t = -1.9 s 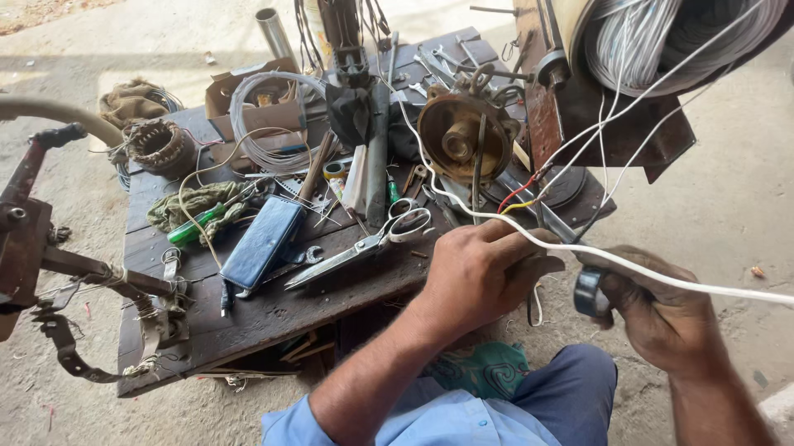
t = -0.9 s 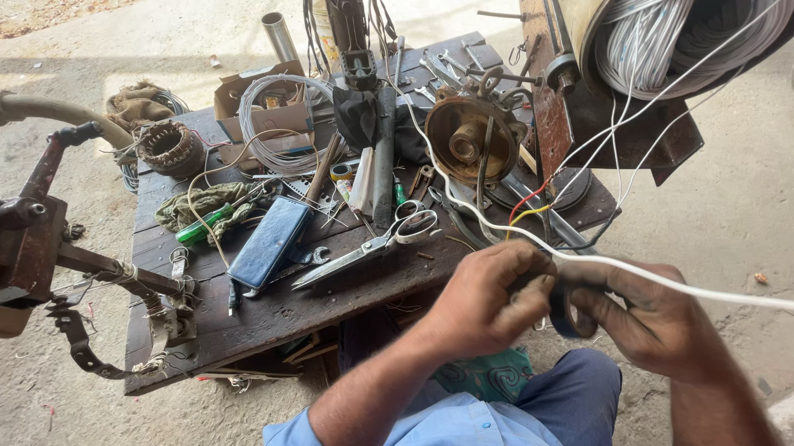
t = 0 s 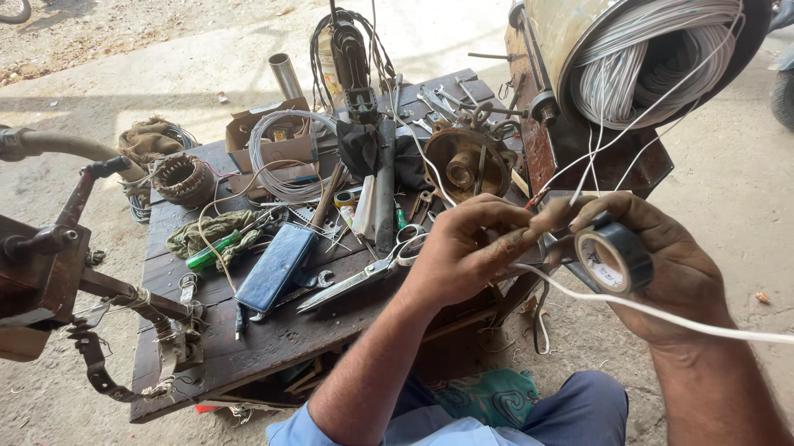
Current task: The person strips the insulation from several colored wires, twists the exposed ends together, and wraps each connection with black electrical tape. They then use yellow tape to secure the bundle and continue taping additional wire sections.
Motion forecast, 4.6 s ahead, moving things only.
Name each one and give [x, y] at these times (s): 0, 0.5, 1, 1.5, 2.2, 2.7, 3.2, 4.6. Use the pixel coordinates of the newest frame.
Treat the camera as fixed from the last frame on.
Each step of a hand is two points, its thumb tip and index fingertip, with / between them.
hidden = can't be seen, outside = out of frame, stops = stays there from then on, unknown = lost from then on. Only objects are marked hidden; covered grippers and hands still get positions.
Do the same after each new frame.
black electrical tape roll: [613, 258] [646, 236] [545, 231] [539, 241] [553, 253] [519, 212] [558, 241] [527, 231]
white cable with spliced colored wires: [531, 211] [520, 224] [518, 217] [521, 224] [535, 219] [540, 227] [532, 222] [530, 210]
left hand: [527, 239]/[528, 226] [509, 224]/[502, 189] [492, 209]/[491, 183] [510, 199]/[506, 189] [525, 228]/[525, 219] [532, 249]/[534, 236] [526, 236]/[522, 239] [512, 232]/[521, 222]
right hand: [610, 248]/[589, 234] [672, 222]/[655, 207] [546, 213]/[535, 204] [546, 223]/[531, 211] [558, 239]/[540, 196] [538, 223]/[557, 196] [566, 229]/[547, 217] [568, 219]/[547, 205]

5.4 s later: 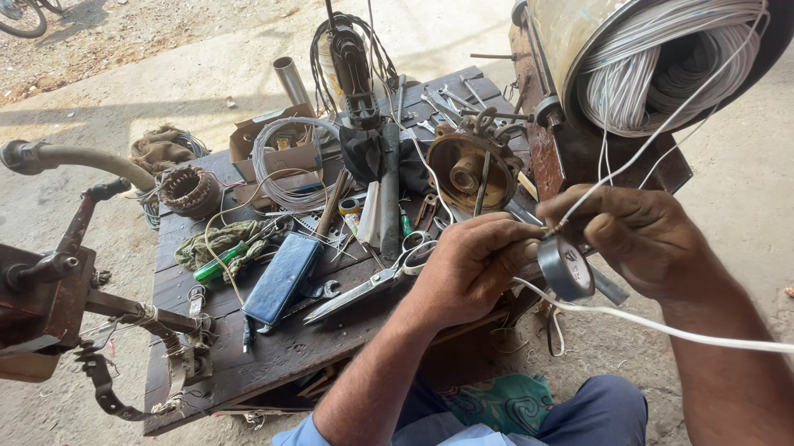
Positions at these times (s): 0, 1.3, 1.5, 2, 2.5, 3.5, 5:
black electrical tape roll: [566, 266] [526, 220] [514, 223] [585, 248] [561, 231] [570, 239] [557, 195]
left hand: [533, 249]/[543, 238] [531, 244]/[537, 234] [534, 250]/[535, 236] [536, 230]/[537, 212] [543, 243]/[539, 233] [540, 236]/[539, 224] [542, 230]/[543, 212]
right hand: [597, 230]/[556, 220] [558, 229]/[542, 203] [543, 201]/[524, 199] [587, 214]/[570, 227] [555, 191]/[536, 204] [578, 216]/[549, 203] [654, 215]/[591, 204]

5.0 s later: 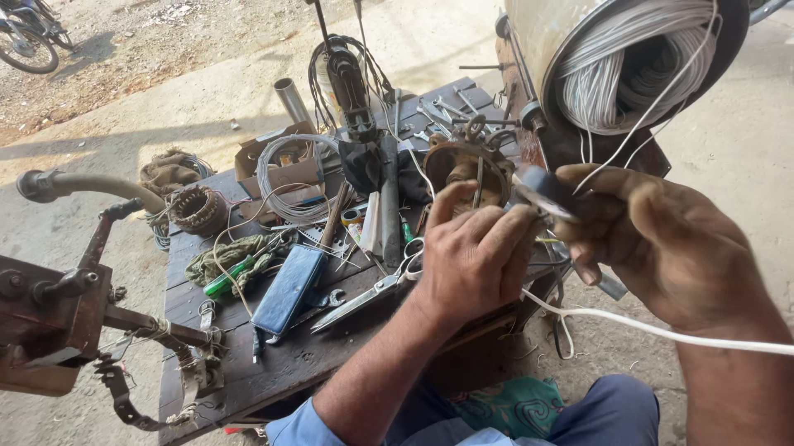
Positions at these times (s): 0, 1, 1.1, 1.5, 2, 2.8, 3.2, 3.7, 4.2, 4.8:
black electrical tape roll: [546, 193] [543, 192] [549, 184] [565, 178] [598, 223] [562, 198] [541, 263] [562, 216] [548, 258] [568, 219]
white cable with spliced colored wires: [546, 221] [554, 233] [547, 234] [544, 236] [545, 221] [536, 239] [525, 231] [541, 246] [510, 236] [545, 243]
left hand: [535, 228]/[534, 211] [546, 235]/[540, 215] [530, 265]/[504, 236] [571, 261]/[546, 188] [562, 250]/[533, 168] [575, 278]/[517, 171] [542, 262]/[539, 195] [563, 256]/[560, 189] [541, 245]/[566, 261] [566, 265]/[557, 195]
right hand: [637, 207]/[579, 200] [570, 250]/[560, 188] [566, 233]/[578, 186] [574, 201]/[597, 164] [575, 187]/[586, 170] [587, 237]/[612, 216] [606, 247]/[573, 222] [586, 256]/[604, 225] [597, 267]/[581, 231] [567, 257]/[612, 234]

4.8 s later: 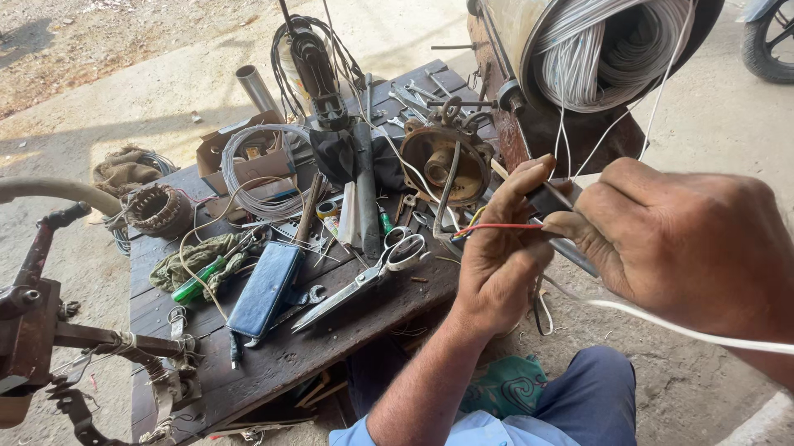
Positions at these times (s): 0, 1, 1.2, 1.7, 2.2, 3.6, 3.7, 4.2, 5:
black electrical tape roll: [550, 201] [529, 213] [550, 201] [531, 252] [558, 221] [540, 265] [525, 267] [510, 273] [556, 347]
white cable with spliced colored wires: [527, 227] [483, 233] [522, 240] [500, 224] [529, 231] [539, 232] [535, 227] [530, 223] [507, 225]
left hand: [550, 247]/[538, 177] [511, 251]/[509, 203] [574, 292]/[551, 174] [504, 242]/[528, 190] [563, 267]/[549, 197] [524, 248]/[527, 228] [518, 244]/[519, 231] [511, 233]/[522, 216] [486, 228]/[491, 215]
right hand: [550, 239]/[593, 213] [554, 257]/[572, 225] [554, 239]/[589, 221] [565, 263]/[556, 220] [556, 236]/[593, 210] [572, 266]/[558, 249] [553, 270]/[539, 244] [520, 259]/[499, 254] [536, 337]/[524, 330]

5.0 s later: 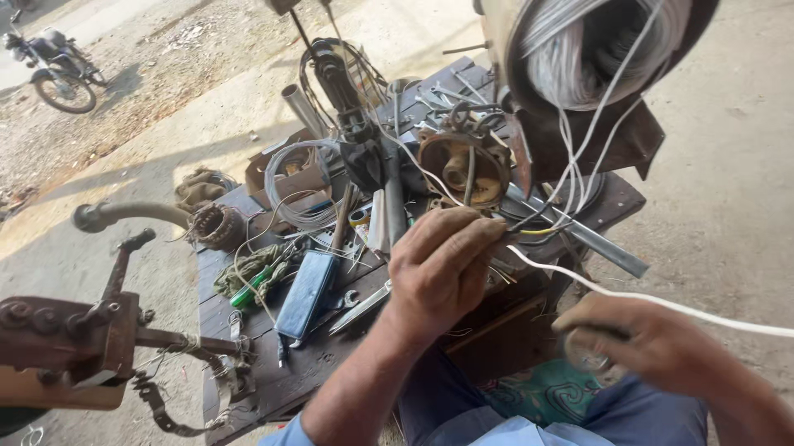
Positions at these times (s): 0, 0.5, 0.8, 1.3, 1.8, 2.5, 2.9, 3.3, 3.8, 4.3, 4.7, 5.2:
black electrical tape roll: [598, 349] [674, 237] [638, 231] [627, 214] [642, 210] [595, 182] [592, 160] [557, 215] [532, 219] [538, 228] [530, 244] [537, 247]
white cable with spliced colored wires: [515, 228] [509, 230] [512, 228] [548, 226] [522, 222] [504, 209] [494, 186] [486, 206] [506, 206] [507, 211] [498, 217] [503, 223]
left hand: [496, 231]/[497, 219] [447, 205]/[485, 204] [489, 236]/[480, 200] [534, 212]/[541, 186] [443, 192]/[455, 193] [505, 232]/[498, 199] [500, 179]/[517, 201] [459, 207]/[485, 183] [494, 211]/[507, 194] [492, 199]/[501, 198] [479, 229]/[482, 221] [467, 216]/[485, 225]
right hand: [574, 339]/[563, 331] [684, 217]/[676, 208] [648, 217]/[645, 197] [636, 196]/[621, 165] [640, 200]/[623, 173] [608, 153]/[571, 147] [611, 133]/[576, 127] [557, 199]/[537, 189] [525, 206]/[521, 174] [533, 217]/[514, 173] [521, 234]/[498, 191] [531, 238]/[508, 181]

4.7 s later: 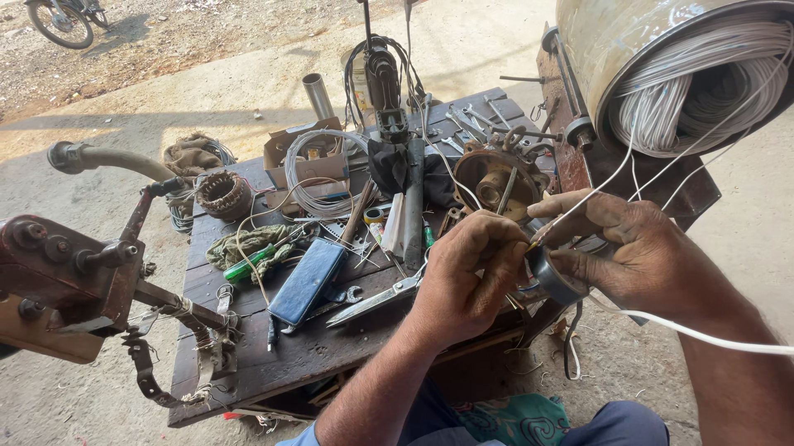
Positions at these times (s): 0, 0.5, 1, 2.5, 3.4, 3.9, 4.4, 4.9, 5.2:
black electrical tape roll: [557, 274] [561, 278] [566, 286] [561, 266] [561, 253] [569, 274] [529, 215] [561, 253] [566, 263]
left hand: [516, 250]/[520, 243] [505, 235]/[518, 247] [537, 264]/[539, 253] [517, 244]/[519, 237] [524, 259]/[529, 239] [529, 241]/[536, 226] [529, 260]/[535, 254] [537, 253]/[538, 241] [524, 242]/[525, 232]
right hand: [552, 263]/[534, 218] [558, 269]/[543, 211] [560, 277]/[543, 202] [557, 250]/[534, 246] [562, 244]/[532, 225] [612, 269]/[561, 250] [532, 233]/[528, 202] [572, 244]/[539, 226] [568, 243]/[540, 236]

